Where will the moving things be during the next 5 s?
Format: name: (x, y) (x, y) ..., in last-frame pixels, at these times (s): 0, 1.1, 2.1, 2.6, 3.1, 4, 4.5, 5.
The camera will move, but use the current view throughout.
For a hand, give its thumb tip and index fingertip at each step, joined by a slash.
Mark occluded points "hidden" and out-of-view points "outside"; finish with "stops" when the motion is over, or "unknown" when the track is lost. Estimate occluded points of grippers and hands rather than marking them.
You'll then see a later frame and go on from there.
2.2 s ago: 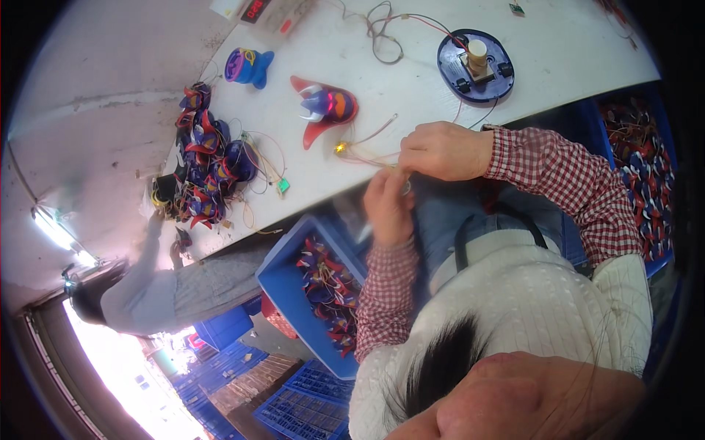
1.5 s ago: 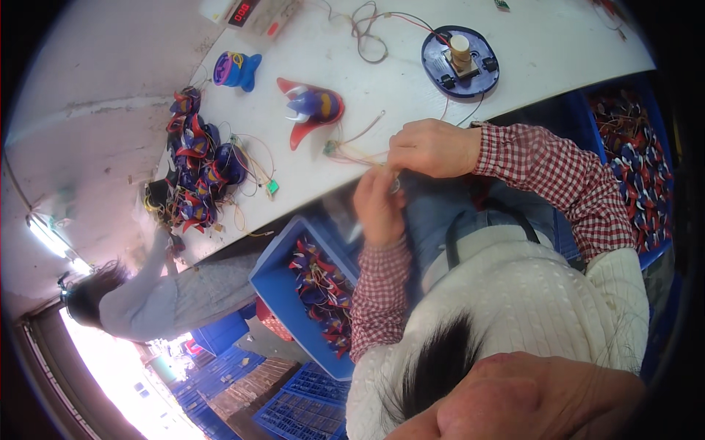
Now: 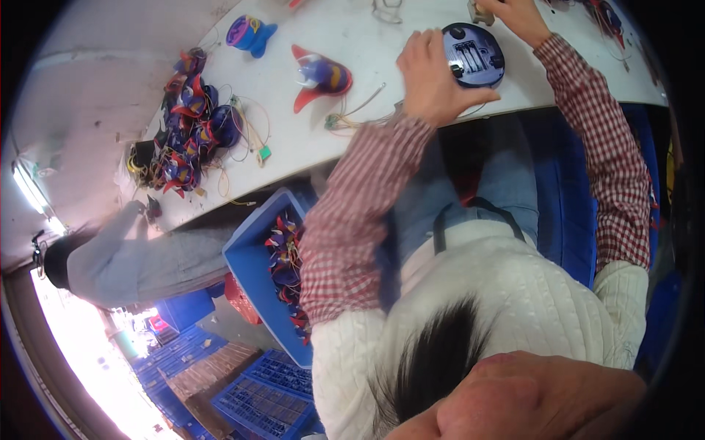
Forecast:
purple toy head with red collar: (322, 76) (318, 65) (464, 39) (331, 113) (126, 157) hidden hidden hidden
round purple toy base: (471, 56) (477, 53) (484, 66) (387, 121) (144, 142) hidden hidden hidden
wire harness with small circuit boards: (348, 121) (365, 98) (364, 145) (363, 180) hidden hidden hidden hidden
left hand: (488, 95)/(441, 34) (328, 65)/(321, 58) (479, 63)/(442, 26) (340, 135)/(334, 91) (128, 148)/(129, 152) (180, 87)/(171, 79) outside outside
right hand: (483, 9)/(483, 3) (332, 127)/(331, 125) (493, 42)/(494, 35) (415, 74)/(396, 53) (404, 111)/(394, 88) (376, 122)/(379, 109) (530, 28)/(528, 20) outside/(532, 8)

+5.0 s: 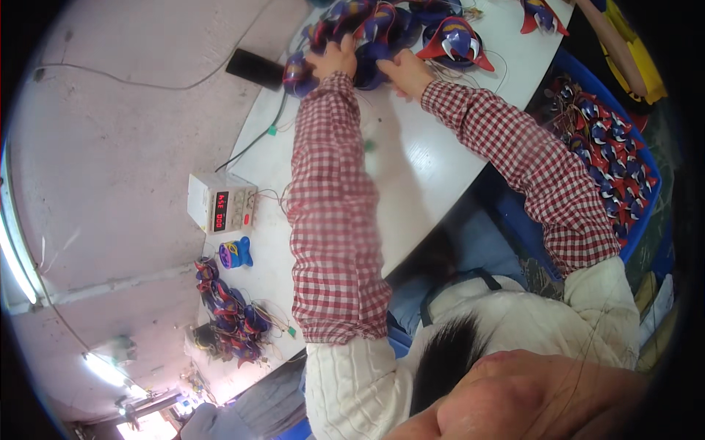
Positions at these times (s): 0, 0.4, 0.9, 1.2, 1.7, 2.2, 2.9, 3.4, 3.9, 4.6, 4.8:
wooden test plug with power leads: (337, 186) (337, 186) (337, 186) (337, 186) (337, 186) (334, 210) (329, 241) (346, 255) stops
purple toy head with red collar: (322, 46) (320, 47) (124, 137) (180, 354) (281, 275) (291, 284) (289, 299) stops
round purple toy base: (372, 68) (377, 81) (435, 72) (401, 237) (364, 245) (352, 242) (350, 250) (342, 256) (330, 292) stops
wire harness with small circuit boards: hidden hidden hidden (330, 424) (335, 324) (351, 319) (351, 319) (351, 319) (351, 319) (344, 305) (342, 303)
left hand: (356, 44)/(342, 49) (334, 47)/(317, 48) (145, 168)/(108, 143) (215, 367)/(165, 373) (298, 274)/(267, 277) (309, 277)/(280, 282) (333, 240)/(326, 234) (336, 242)/(331, 238) (338, 300)/(334, 297) (393, 300)/(392, 286) (392, 292)/(394, 279)
right hand: (382, 70)/(394, 74) (395, 79)/(395, 82) (481, 75)/(463, 76) (445, 243)/(434, 239) (348, 223)/(355, 219) (333, 216)/(325, 211) (328, 239)/(337, 231) (350, 251)/(342, 242) (377, 283)/(357, 271) (391, 280)/(380, 279) (389, 286)/(380, 283)

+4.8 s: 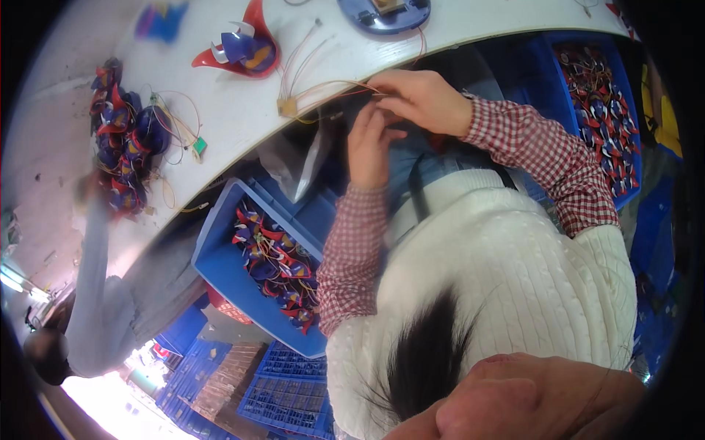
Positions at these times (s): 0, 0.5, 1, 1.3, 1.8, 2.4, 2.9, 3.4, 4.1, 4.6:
wire harness with small circuit boards: (322, 90) (318, 96) (313, 94) (308, 93) (318, 86) (309, 94) (308, 93) (315, 100) stops
left hand: (376, 113)/(380, 100) (381, 125)/(390, 130) (277, 116)/(266, 114) (277, 110)/(271, 111) (281, 95)/(277, 94) (330, 132)/(299, 126) (349, 162)/(352, 145) (361, 138)/(362, 124) (366, 130)/(370, 131) (368, 129)/(373, 131)
right hand: (386, 98)/(378, 87) (388, 113)/(381, 112) (376, 111)/(371, 108) (379, 112)/(374, 109) (376, 108)/(371, 105) (374, 111)/(369, 108) (379, 101)/(374, 100) (375, 112)/(370, 113) (395, 126)/(386, 120) (397, 123)/(390, 121)

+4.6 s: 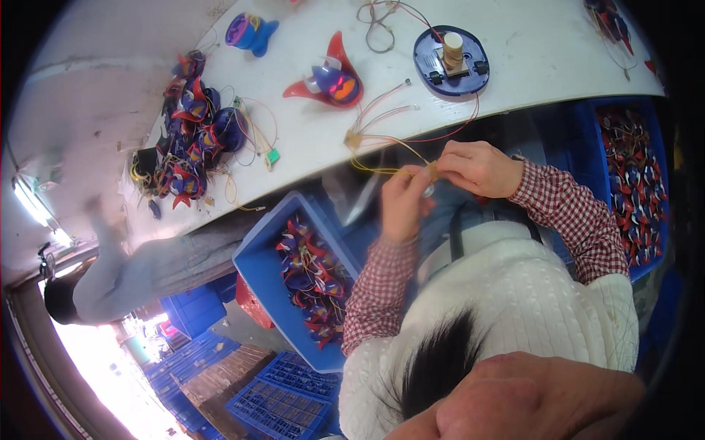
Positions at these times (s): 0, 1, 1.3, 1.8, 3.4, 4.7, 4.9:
purple toy head with red collar: (333, 81) (333, 81) (333, 81) (333, 81) (333, 81) (424, 40) (427, 42)
round purple toy base: (452, 62) (452, 62) (452, 62) (452, 62) (452, 62) (466, 72) (464, 70)
wire harness with small circuit boards: (381, 141) (381, 140) (381, 140) (380, 141) (393, 146) (440, 102) (436, 100)
left hand: (423, 173)/(427, 175) (424, 168)/(427, 170) (422, 168)/(427, 171) (421, 168)/(426, 167) (345, 119)/(306, 112) (440, 59)/(418, 38) (447, 59)/(421, 37)

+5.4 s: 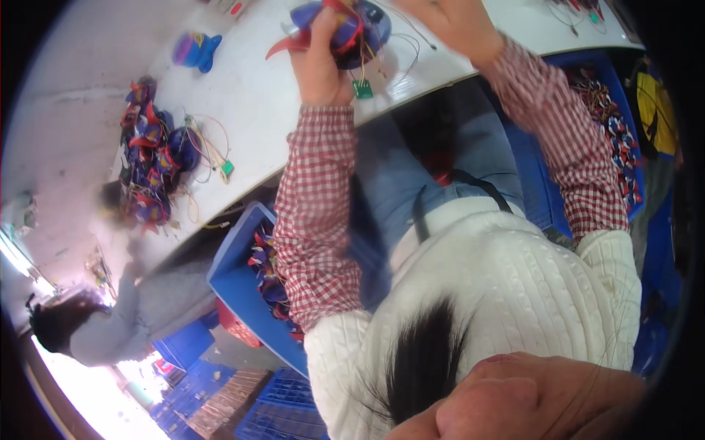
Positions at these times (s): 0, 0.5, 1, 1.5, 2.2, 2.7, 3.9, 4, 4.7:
purple toy head with red collar: (328, 31) (319, 40) (252, 161) (122, 239) (133, 180) hidden hidden hidden hidden
round purple toy base: (366, 30) (355, 36) (283, 142) (132, 228) (146, 169) hidden hidden hidden hidden
wire harness with small circuit boards: (370, 70) (371, 63) (331, 162) (155, 231) hidden hidden hidden hidden hidden
purple toy head with red collar: hidden hidden hidden hidden hidden hidden (528, 32) (521, 32) (460, 38)
wire harness with small circuit boards: hidden hidden hidden hidden hidden hidden (526, 59) (535, 74) (484, 54)
left hand: (334, 15)/(336, 12) (321, 18)/(317, 17) (254, 167)/(247, 154) (112, 238)/(115, 241) (122, 172)/(136, 190) (115, 171)/(108, 177) (519, 38)/(533, 16) (534, 45)/(529, 14) (469, 36)/(473, 22)
right hand: (380, 12)/outside (394, 80)/(380, 65) (397, 142)/(374, 127) (381, 99)/(369, 90) (391, 113)/(376, 107) (354, 126)/(358, 126) (553, 23)/(551, 29) (534, 20)/(540, 27) (527, 35)/(522, 30)

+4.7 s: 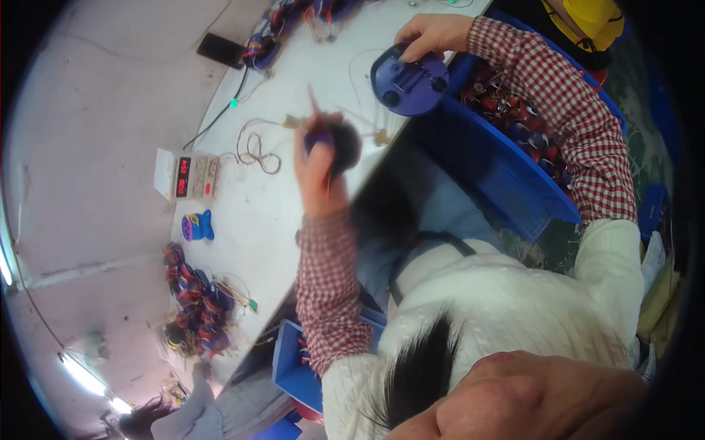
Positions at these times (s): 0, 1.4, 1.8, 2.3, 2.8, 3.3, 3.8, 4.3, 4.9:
wooden test plug with power leads: (293, 121) (293, 121) (271, 110) (282, 135) (281, 155) (266, 184) stops
purple toy head with red collar: (327, 141) (239, 242) (242, 248) (232, 254) stops
round purple toy base: (410, 79) (316, 145) (316, 145) (310, 144) (305, 151) (294, 168) stops
wire harness with small circuit boards: (372, 123) (285, 242) (285, 242) (285, 242) (285, 242) (285, 242) (286, 247) (271, 260) (292, 282)
left hand: (316, 146)/(323, 116) (232, 231)/(235, 245) (222, 252)/(229, 262) (296, 153)/(286, 154) (297, 157)/(292, 155) (277, 252)/(277, 248) (338, 279)/(319, 285) (345, 258)/(329, 253) (345, 306)/(346, 290)
right hand: (402, 59)/(398, 56) (331, 82)/(341, 75) (270, 104)/(281, 93) (295, 139)/(294, 124) (300, 152)/(290, 139) (321, 183)/(305, 170) (306, 207)/(297, 205) (278, 228)/(285, 229) (282, 264)/(272, 270)

